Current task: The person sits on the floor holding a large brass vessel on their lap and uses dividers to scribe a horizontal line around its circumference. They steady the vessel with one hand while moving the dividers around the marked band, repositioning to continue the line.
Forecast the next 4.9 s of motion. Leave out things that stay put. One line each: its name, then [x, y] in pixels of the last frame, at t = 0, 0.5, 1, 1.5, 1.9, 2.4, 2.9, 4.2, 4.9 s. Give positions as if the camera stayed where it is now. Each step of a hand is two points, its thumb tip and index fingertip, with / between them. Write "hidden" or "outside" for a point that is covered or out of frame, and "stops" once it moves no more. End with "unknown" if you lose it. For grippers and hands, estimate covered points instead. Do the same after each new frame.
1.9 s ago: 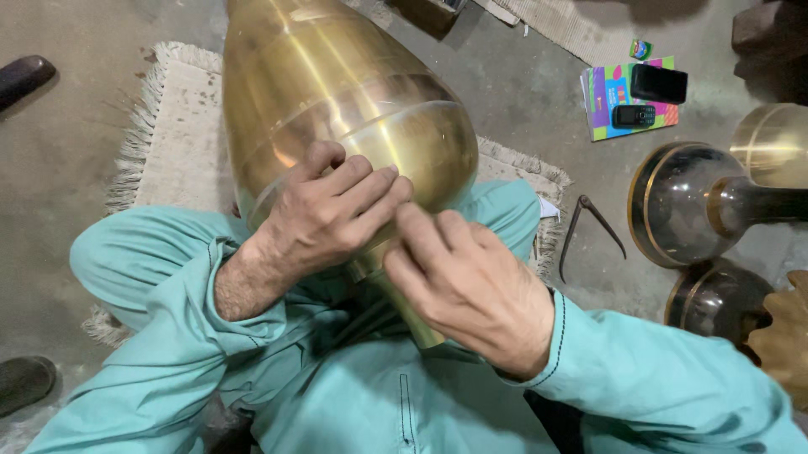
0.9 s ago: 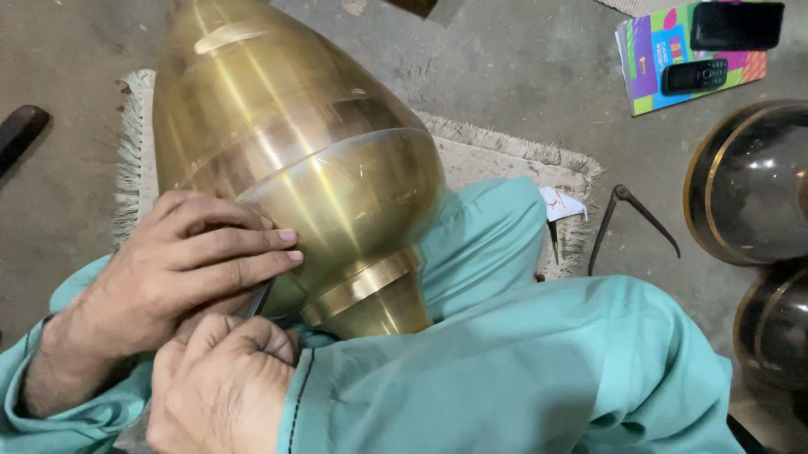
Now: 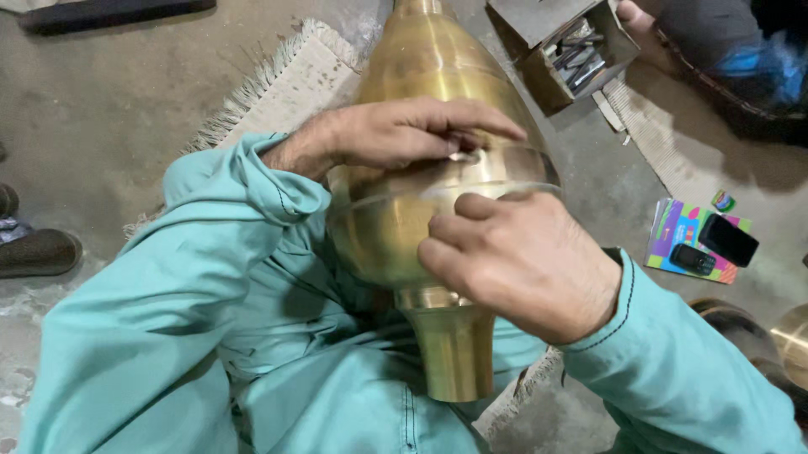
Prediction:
large brass vessel: [439, 189] [425, 183] [421, 172] [413, 169] [425, 163] [427, 164] [435, 154] [444, 172] [424, 157]
dark metal dividers: [476, 214] [521, 171] [531, 197] [521, 254] [520, 265] [547, 259] [550, 252] [550, 261] [538, 245]
left hand: [450, 157]/[515, 129] [440, 103]/[467, 69] [400, 133]/[415, 99] [337, 173]/[336, 150] [304, 123]/[300, 101] [391, 250]/[381, 188] [389, 255]/[386, 186] [393, 256]/[391, 191] [386, 254]/[382, 189]
right hand: [455, 278]/[457, 259] [488, 160]/[534, 149] [515, 178]/[543, 148] [507, 255]/[500, 231] [527, 282]/[498, 278] [608, 250]/[546, 265] [624, 260]/[551, 258] [622, 261]/[555, 266] [612, 245]/[552, 250]

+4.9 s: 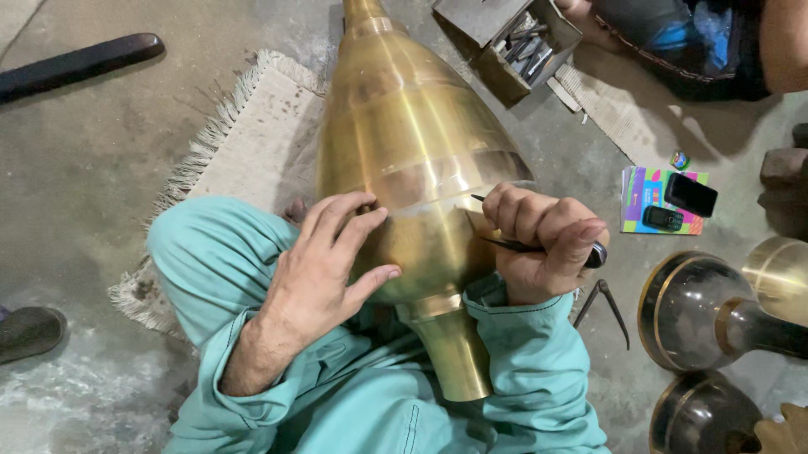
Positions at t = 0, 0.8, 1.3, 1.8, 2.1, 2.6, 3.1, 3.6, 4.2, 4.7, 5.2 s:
large brass vessel: [417, 179] [413, 176] [416, 175] [426, 154] [430, 157] [435, 167] [452, 179] [457, 195] [447, 194] [452, 191] [440, 176]
dark metal dividers: [537, 245] [534, 249] [538, 240] [541, 230] [545, 233] [547, 241] [562, 260] [535, 279] [557, 250] [560, 271] [555, 263]
left hand: [393, 274]/[380, 214] [390, 274]/[378, 213] [393, 270]/[378, 207] [408, 267]/[386, 196] [406, 271]/[388, 200] [407, 270]/[386, 203] [409, 274]/[386, 203] [474, 305]/[494, 253] [506, 282]/[519, 232] [510, 273]/[533, 244] [333, 179]/[336, 159]
right hand: [605, 237]/[548, 245] [578, 251]/[537, 256] [592, 236]/[545, 249] [575, 229]/[535, 243] [582, 232]/[541, 245] [580, 236]/[539, 248] [579, 255]/[542, 258] [499, 285]/[542, 260] [550, 261]/[583, 235] [548, 279]/[593, 236] [553, 268]/[571, 250]

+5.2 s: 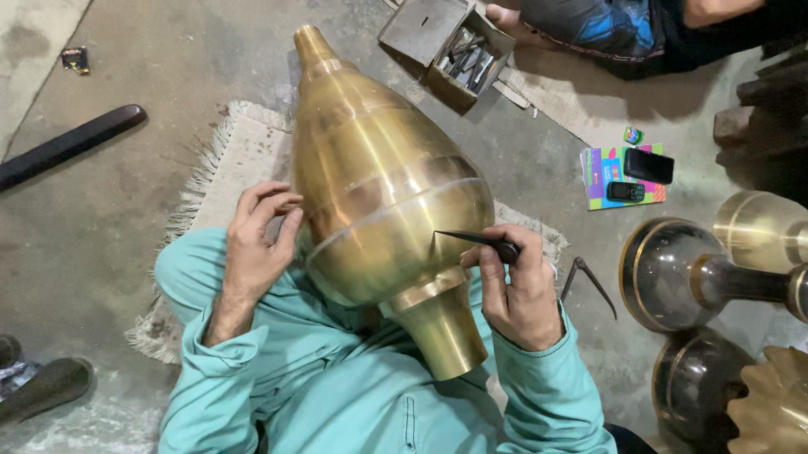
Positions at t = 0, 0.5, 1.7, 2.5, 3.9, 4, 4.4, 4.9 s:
large brass vessel: [389, 189] [391, 189] [409, 196] [411, 199] [420, 206] stops
dark metal dividers: [486, 245] [485, 241] [499, 255] [505, 271] [494, 283] [493, 283] [494, 282] [493, 272]
left hand: [301, 206]/[300, 190] [301, 192]/[297, 175] [458, 257]/[471, 237] [456, 267]/[469, 250] [450, 274]/[466, 256] stops
right hand: [486, 249]/[495, 232] [483, 241]/[495, 226] [482, 251]/[497, 240] [487, 267]/[504, 258] [476, 277]/[493, 270] [475, 279]/[492, 272] [478, 280]/[494, 271] [478, 271]/[496, 258]

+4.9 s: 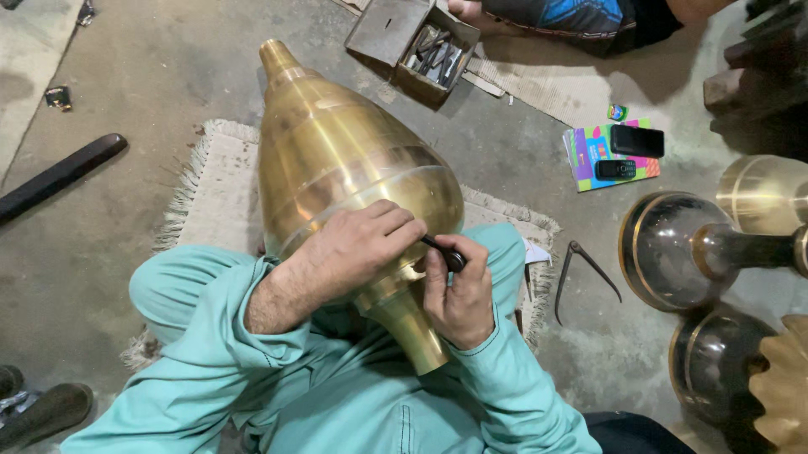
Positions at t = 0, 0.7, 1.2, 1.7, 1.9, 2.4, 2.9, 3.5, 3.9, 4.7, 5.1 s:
large brass vessel: [357, 189] [337, 188] [335, 187] [338, 175] [342, 173] [323, 152] [306, 139] [313, 139] [312, 141] [293, 150] [296, 150]
dark metal dividers: [443, 252] [431, 214] [477, 135] [456, 126] [459, 135] [473, 101] [354, 92] [366, 91] [365, 93] [341, 130] [347, 103]
left hand: [401, 256]/[412, 234] [297, 255]/[275, 214] [226, 141]/[232, 134] [230, 119]/[283, 127] [228, 110]/[283, 122] [247, 109]/[237, 91] [334, 124]/[342, 103] [336, 122]/[349, 103] [337, 126]/[351, 107] [325, 144]/[343, 112] [327, 128]/[340, 104]
right hand: [430, 254]/[446, 238] [437, 223]/[440, 171] [486, 111]/[479, 106] [460, 102]/[445, 102] [461, 118]/[448, 118] [480, 82]/[478, 76] [339, 91]/[335, 66] [353, 95]/[349, 62] [355, 98]/[347, 63] [322, 137]/[322, 100] [333, 108]/[329, 67]

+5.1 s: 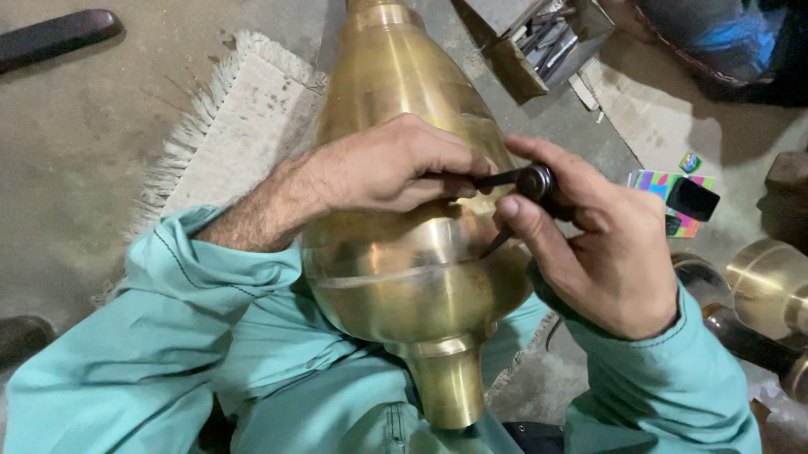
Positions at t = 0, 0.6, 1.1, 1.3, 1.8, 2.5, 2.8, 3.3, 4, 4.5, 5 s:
large brass vessel: [410, 208] [443, 207] [444, 209] [438, 209] [415, 206] [417, 204] [408, 203] [395, 195] [385, 187] [393, 186] [393, 189]
dark metal dividers: [515, 192] [544, 176] [542, 177] [527, 202] [492, 226] [494, 180] [462, 172] [461, 158] [433, 167] hidden hidden
left hand: [460, 194]/[493, 173] [485, 195]/[505, 172] [480, 194]/[499, 173] [467, 201]/[508, 181] [449, 206]/[484, 194] [457, 185]/[482, 171] [459, 178]/[468, 180] [425, 167]/[444, 166] [423, 189]/[433, 169] [419, 198]/[448, 174] [426, 200]/[463, 170]
right hand: [504, 207]/[519, 144] [547, 186]/[557, 125] [544, 190]/[554, 128] [517, 221]/[525, 161] [473, 242]/[491, 188] [478, 186]/[504, 144] [447, 163]/[459, 147] [402, 159]/[419, 142] [389, 179]/[402, 162] [391, 177]/[404, 159] [383, 173]/[405, 159]

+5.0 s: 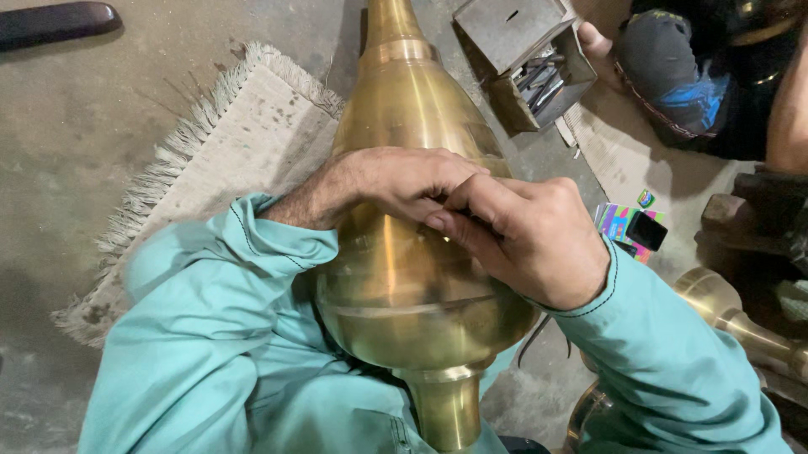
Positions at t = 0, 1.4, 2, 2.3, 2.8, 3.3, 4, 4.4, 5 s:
large brass vessel: [423, 230] [431, 228] [447, 242] [460, 246] [461, 245] [474, 240] [483, 240] [476, 247] [432, 233]
dark metal dividers: hidden [506, 285] [548, 272] [559, 264] [560, 254] [530, 198] [531, 203] [535, 217] [456, 211]
left hand: [454, 243]/[491, 218] [484, 245]/[504, 234] [485, 246]/[505, 233] [483, 249]/[504, 230] [476, 244]/[502, 225] [478, 234]/[486, 216] [481, 236]/[489, 216] [482, 241]/[491, 223] [472, 227]/[505, 207]
right hand: [437, 226]/[458, 216] [515, 301]/[524, 282] [560, 279]/[558, 262] [568, 272]/[572, 258] [575, 262]/[569, 246] [563, 213]/[557, 179] [563, 214]/[561, 189] [577, 255]/[548, 193] [459, 216]/[464, 197]

